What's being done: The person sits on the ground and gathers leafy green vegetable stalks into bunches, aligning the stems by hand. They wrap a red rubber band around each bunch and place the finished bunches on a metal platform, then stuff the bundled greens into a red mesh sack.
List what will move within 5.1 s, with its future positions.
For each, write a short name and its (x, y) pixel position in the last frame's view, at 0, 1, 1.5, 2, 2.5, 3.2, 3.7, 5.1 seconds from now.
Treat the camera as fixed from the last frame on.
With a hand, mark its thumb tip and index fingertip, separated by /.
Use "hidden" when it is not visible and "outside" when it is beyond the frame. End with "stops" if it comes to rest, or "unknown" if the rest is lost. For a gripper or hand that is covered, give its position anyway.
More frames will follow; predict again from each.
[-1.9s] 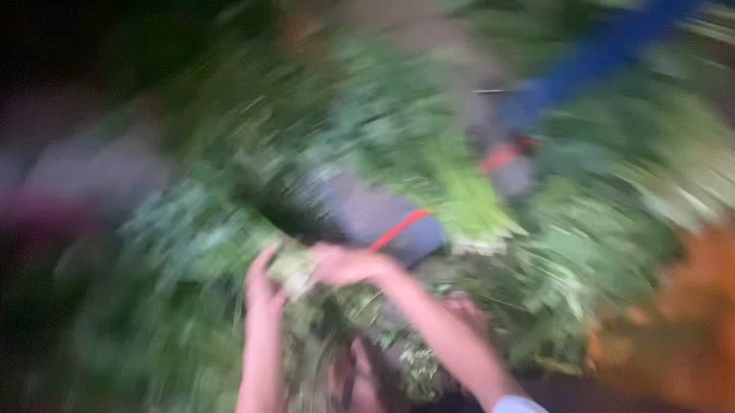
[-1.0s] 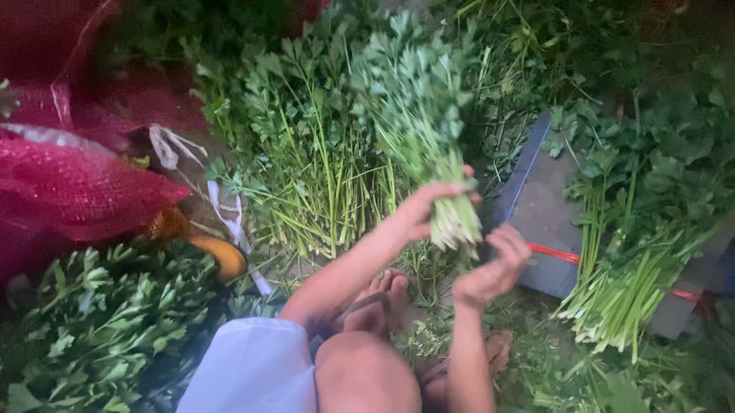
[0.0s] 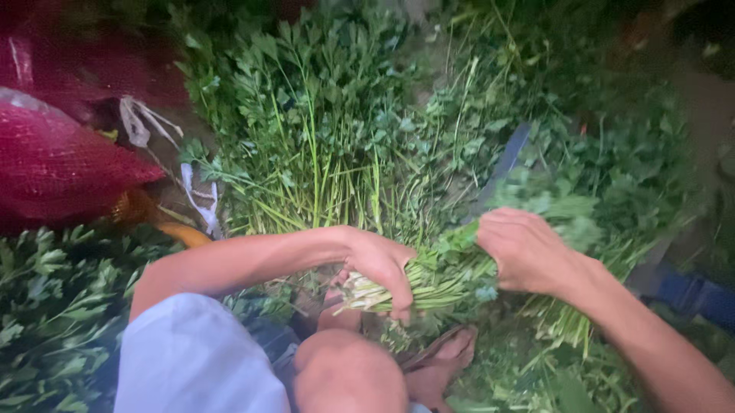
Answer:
bunch of celery stalks: (488, 252) outside (705, 152) (563, 164) (497, 148) (678, 258) (677, 271) (731, 278)
left hand: (396, 310)/(409, 315) (424, 80)/(446, 92) outside/(356, 17) (509, 252)/(538, 225) (480, 184)/(494, 182) (586, 367)/(575, 347) (620, 298)/(596, 269) (502, 254)/(495, 235)
right hand: (490, 253)/(474, 236) outside (670, 143)/(662, 130) (559, 195)/(537, 181) (512, 226)/(518, 202) (586, 330)/(587, 318) (575, 305)/(583, 296) outside

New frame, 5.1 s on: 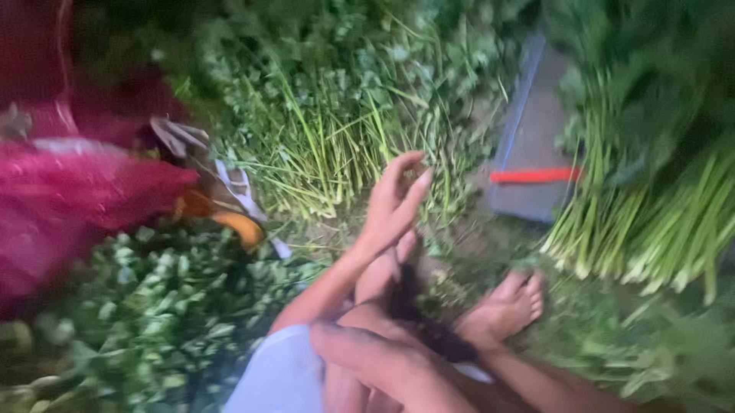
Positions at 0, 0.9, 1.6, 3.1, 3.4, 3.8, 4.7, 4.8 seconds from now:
bunch of celery stalks: hidden hidden hidden (314, 71) (335, 64) (333, 74) (298, 66) (294, 52)
left hand: (418, 181)/(412, 157) (286, 163)/(267, 153) (284, 138)/(282, 129) (287, 129)/(286, 120) (302, 130)/(293, 118) (289, 123)/(295, 118) (296, 120)/(307, 102) (288, 110)/(300, 106)
right hand: outside/(389, 384) (337, 133)/(339, 122) (351, 113)/(359, 107) (315, 120)/(336, 90) (342, 112)/(372, 79) (338, 128)/(358, 96) (302, 124)/(305, 101) (301, 110)/(305, 88)

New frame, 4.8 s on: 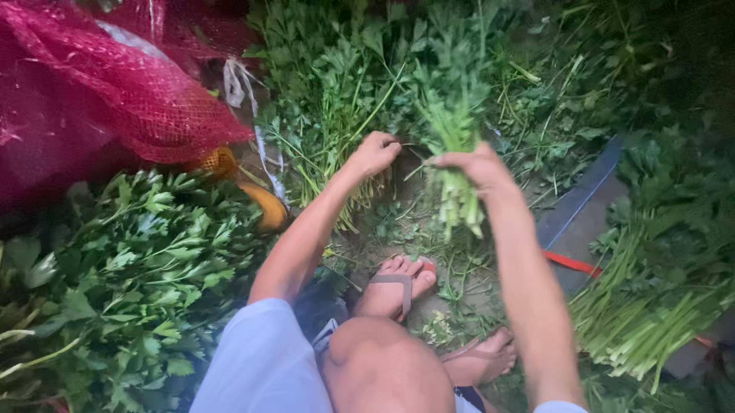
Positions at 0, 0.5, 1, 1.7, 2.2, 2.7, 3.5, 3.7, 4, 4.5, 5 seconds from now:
bunch of celery stalks: (454, 115) outside (463, 157) (466, 226) (492, 141) (482, 128) (433, 122) (443, 138) (505, 268) (453, 301) (623, 194)
left hand: (404, 147)/(408, 146) (414, 143)/(409, 145) (468, 229)/(475, 209) (454, 202)/(464, 188) (507, 181)/(519, 181) (483, 193)/(496, 187) (417, 219)/(436, 209) (425, 219)/(436, 218) (411, 282)/(415, 278) (400, 278)/(395, 277) (466, 167)/(441, 166)
right hand: (437, 162)/(439, 142) (726, 172)/outside (450, 229)/(452, 206) (451, 227)/(453, 206) (509, 234)/(519, 216) (539, 211)/(524, 203) unknown

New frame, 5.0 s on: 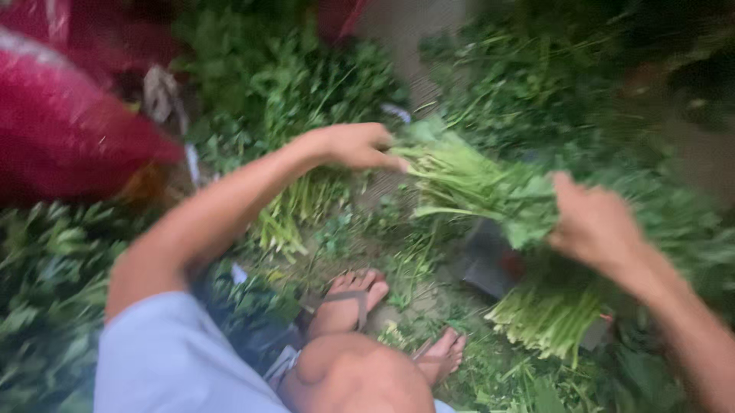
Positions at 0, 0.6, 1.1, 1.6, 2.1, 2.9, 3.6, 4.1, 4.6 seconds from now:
bunch of celery stalks: (534, 201) (723, 23) (574, 160) (658, 219) (495, 173) (459, 183) outside (584, 286) (576, 271)
left hand: (404, 181)/(380, 180) (450, 89)/(419, 80) (454, 52)/(478, 67) (458, 83)/(440, 10) (465, 244)/(485, 228) (446, 233)/(464, 229) outside/(606, 395) (546, 309)/(531, 298) (538, 296)/(539, 287)
right hand: (546, 232)/(553, 182) (699, 92)/outside (582, 181)/(585, 163) (664, 233)/(650, 206) (488, 175)/(477, 173) (499, 302)/(515, 268) outside (554, 323)/(598, 318) (563, 322)/(615, 330)

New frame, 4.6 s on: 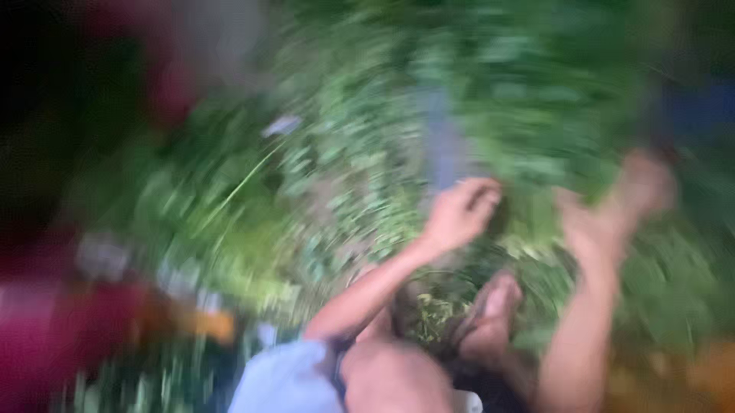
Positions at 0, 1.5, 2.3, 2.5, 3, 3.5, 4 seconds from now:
bunch of celery stalks: hidden (213, 160) (246, 152) (238, 155) (245, 154) (241, 147) (298, 121)
left hand: (490, 197)/(490, 185) (216, 242)/(218, 230) (240, 210)/(225, 203) (254, 202)/(237, 193) (262, 213)/(258, 203) (275, 196)/(263, 201) (279, 218)/(282, 201)
right hand: (554, 198)/(621, 169) (245, 204)/(266, 188) (273, 182)/(271, 177) (261, 197)/(260, 185) (269, 190)/(265, 189) (284, 192)/(285, 180) (310, 192)/(312, 179)

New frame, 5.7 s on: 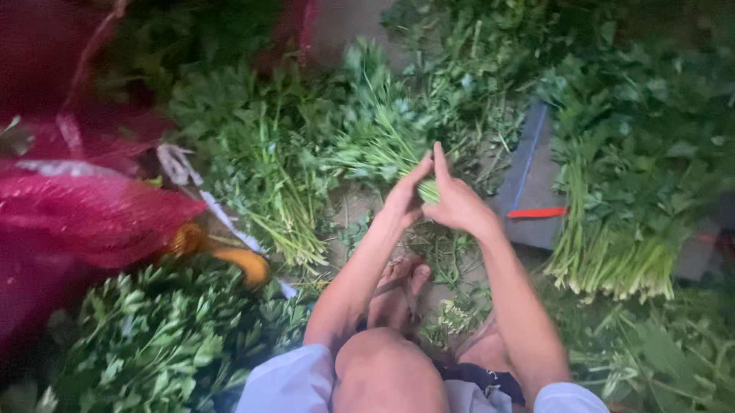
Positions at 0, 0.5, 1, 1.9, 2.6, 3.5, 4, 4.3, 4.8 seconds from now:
bunch of celery stalks: (390, 138) (384, 119) (511, 200) (677, 123) (697, 153) (661, 198) outside outside (687, 215)
left hand: (426, 158)/(437, 153) (431, 167)/(439, 167) (424, 220)/(425, 253) (528, 190)/(542, 90) (561, 240)/(560, 166) (684, 341)/(683, 314) outside (684, 298)/(690, 272) (690, 277)/(732, 266)
right hand: (428, 210)/(439, 161) (458, 199)/(463, 148) (500, 226)/(487, 208) (581, 157)/(586, 140) (590, 194)/(593, 183) (631, 345)/(663, 305) outside outside (687, 299)/(719, 281)

